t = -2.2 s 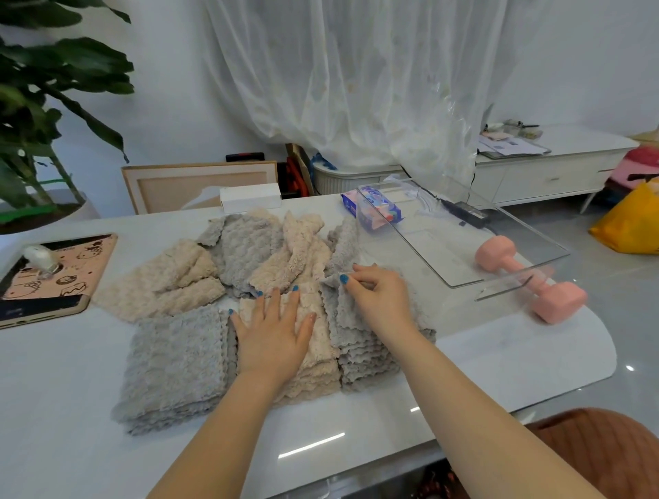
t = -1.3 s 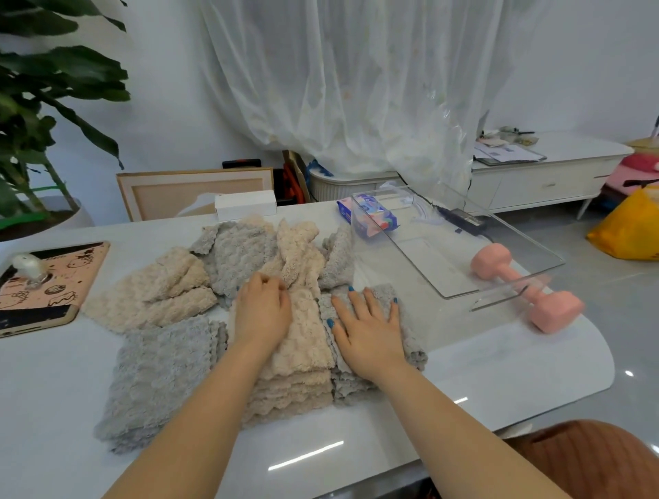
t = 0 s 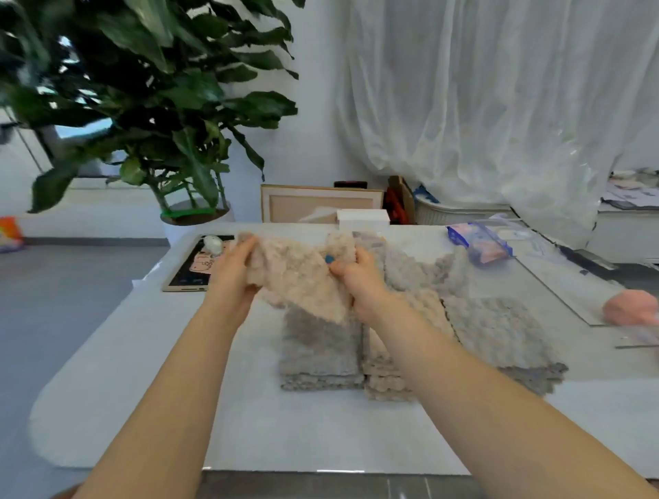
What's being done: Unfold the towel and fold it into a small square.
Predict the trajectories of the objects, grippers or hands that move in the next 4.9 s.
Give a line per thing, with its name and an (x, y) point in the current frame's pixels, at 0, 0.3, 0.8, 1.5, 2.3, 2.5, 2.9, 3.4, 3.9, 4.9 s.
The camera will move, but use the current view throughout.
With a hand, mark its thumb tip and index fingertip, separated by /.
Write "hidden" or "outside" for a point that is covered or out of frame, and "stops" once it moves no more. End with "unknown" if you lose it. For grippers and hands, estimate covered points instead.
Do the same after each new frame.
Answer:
beige textured towel: (299, 276) (213, 340) (212, 356) (164, 306) (174, 359) (172, 357) (169, 361) (161, 367) (163, 364) (185, 355)
left hand: (254, 239)/(263, 235) (145, 321)/(146, 355) (150, 356)/(146, 369) (68, 299)/(65, 299) (116, 372)/(91, 385) (92, 366)/(85, 375) (76, 372)/(87, 360) (111, 371)/(73, 383) (96, 350)/(94, 359) (158, 337)/(145, 322)
right hand: (327, 268)/(330, 250) (257, 325)/(251, 309) (247, 306)/(255, 323) (262, 263)/(268, 274) (246, 328)/(259, 328) (249, 326)/(257, 329) (246, 341)/(253, 346) (226, 349)/(222, 321) (229, 349)/(220, 348) (228, 323)/(220, 330)

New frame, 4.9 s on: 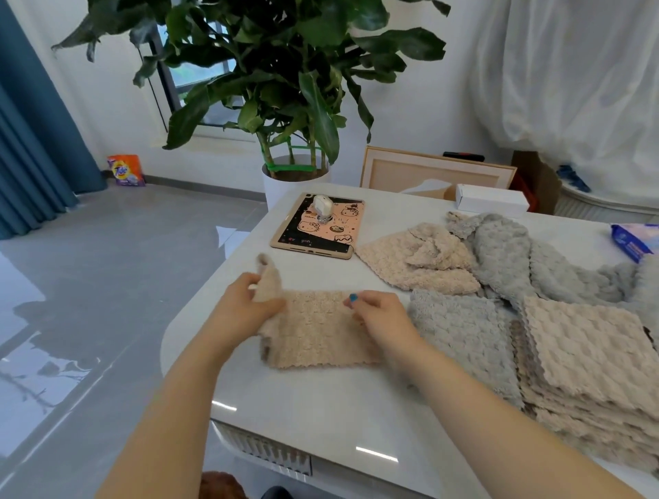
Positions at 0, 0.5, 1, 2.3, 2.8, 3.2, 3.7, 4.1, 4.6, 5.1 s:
beige textured towel: (312, 326) (318, 322) (337, 299) (324, 300) (336, 332) (335, 332) (337, 337) (328, 308) (572, 302) (570, 346)
left hand: (283, 299)/(269, 279) (290, 310)/(274, 299) (300, 312)/(315, 296) (309, 283)/(300, 277) (318, 310)/(285, 302) (308, 315)/(290, 327) (319, 329)/(287, 349) (325, 292)/(309, 298) (542, 292)/(551, 264) (558, 357)/(547, 317)
right hand: (354, 299)/(343, 304) (341, 328)/(345, 328) (351, 272)/(363, 274) (359, 279)/(356, 274) (356, 318)/(374, 317) (361, 317)/(370, 316) (358, 332)/(371, 318) (351, 323)/(355, 314) (647, 321)/(644, 264) (621, 388)/(610, 343)

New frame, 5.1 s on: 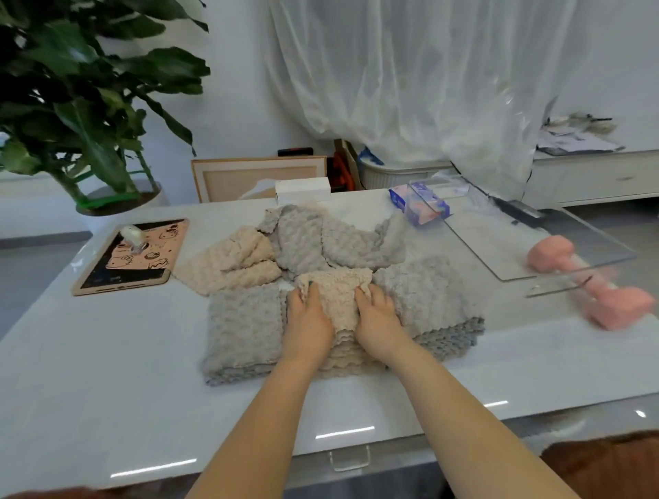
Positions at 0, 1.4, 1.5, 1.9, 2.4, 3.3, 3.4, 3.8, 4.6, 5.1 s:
grey textured towel: (362, 245) (365, 242) (364, 242) (369, 230) (339, 210) (197, 366) (182, 372) (207, 364) (129, 361) (121, 356)
left hand: (319, 312)/(314, 282) (366, 266)/(365, 264) (367, 275)/(367, 266) (369, 222)/(370, 213) (325, 169)/(331, 148) (66, 365)/(59, 346) (64, 377)/(67, 345) (135, 364)/(125, 348) (46, 365)/(17, 348) (6, 346)/(0, 328)
right hand: (360, 318)/(357, 287) (402, 286)/(395, 275) (403, 287)/(395, 276) (407, 285)/(399, 269) (371, 193)/(387, 171) (121, 361)/(95, 349) (133, 329)/(110, 319) (205, 311)/(213, 309) (134, 288)/(123, 282) (148, 302)/(147, 298)

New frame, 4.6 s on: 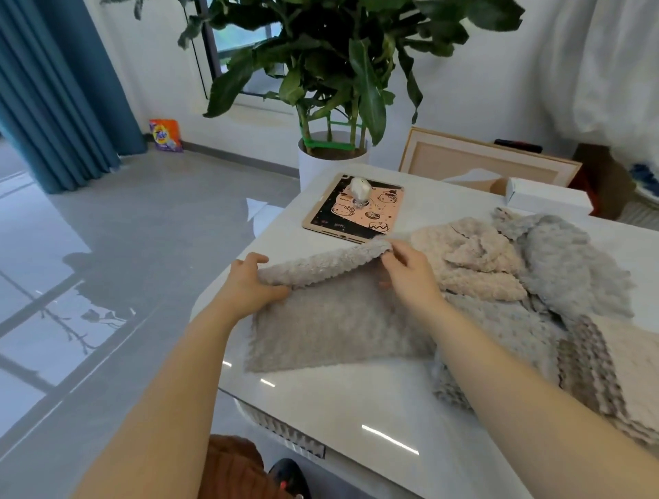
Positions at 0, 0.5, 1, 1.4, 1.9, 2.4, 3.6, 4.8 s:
grey textured towel: (335, 312) (334, 306) (338, 312) (332, 310) (333, 310) (339, 308) (332, 311) (366, 304)
left hand: (289, 288)/(268, 260) (271, 257)/(269, 239) (283, 285)/(257, 275) (269, 283)/(261, 256) (272, 305)/(253, 273) (260, 303)/(263, 289) (306, 262)/(282, 217) (358, 290)/(358, 295)
right hand: (385, 251)/(373, 239) (400, 273)/(390, 266) (405, 288)/(420, 288) (408, 309)/(416, 302) (419, 302)/(409, 279) (420, 311)/(402, 284) (369, 328)/(369, 319) (388, 314)/(391, 310)

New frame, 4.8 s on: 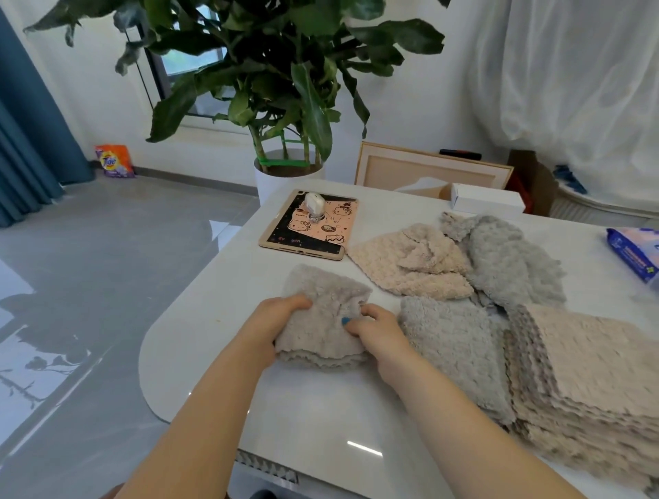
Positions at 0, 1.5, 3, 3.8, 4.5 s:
grey textured towel: (323, 317) (621, 412) (442, 335) (439, 337) (458, 341)
beige textured towel: (414, 262) (414, 262) (414, 262) (411, 254) (396, 275)
left hand: (313, 304)/(315, 308) (648, 384)/(603, 359) (427, 330)/(418, 298) (430, 272)/(441, 271) (369, 257)/(392, 242)
right hand: (345, 324)/(348, 319) outside (461, 332)/(472, 301) (449, 347)/(445, 314) (445, 346)/(446, 319)

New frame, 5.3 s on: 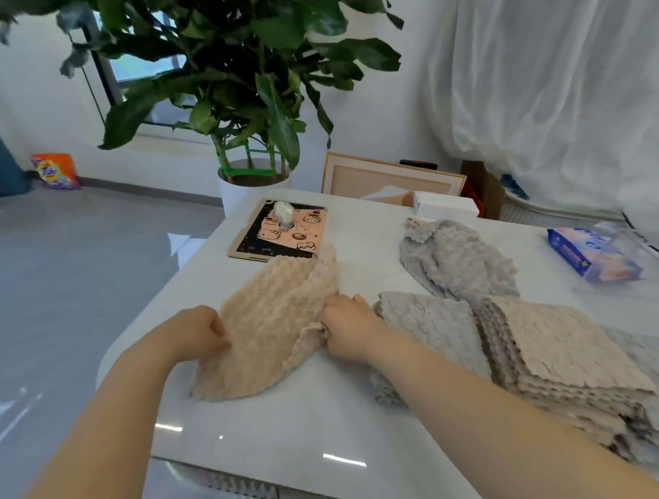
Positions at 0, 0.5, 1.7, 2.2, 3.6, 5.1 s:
beige textured towel: (273, 322) (280, 315) (266, 289) (280, 283) (267, 338) (256, 338)
left hand: (227, 341)/(219, 338) (220, 334)/(205, 325) (177, 258)/(162, 230) (176, 262)/(195, 261) (196, 318)/(177, 328) (192, 317)/(176, 311)
right hand: (328, 328)/(329, 328) (339, 295)/(337, 311) (370, 279)/(353, 270) (361, 253)/(363, 258) (333, 328)/(328, 303) (337, 345)/(320, 308)

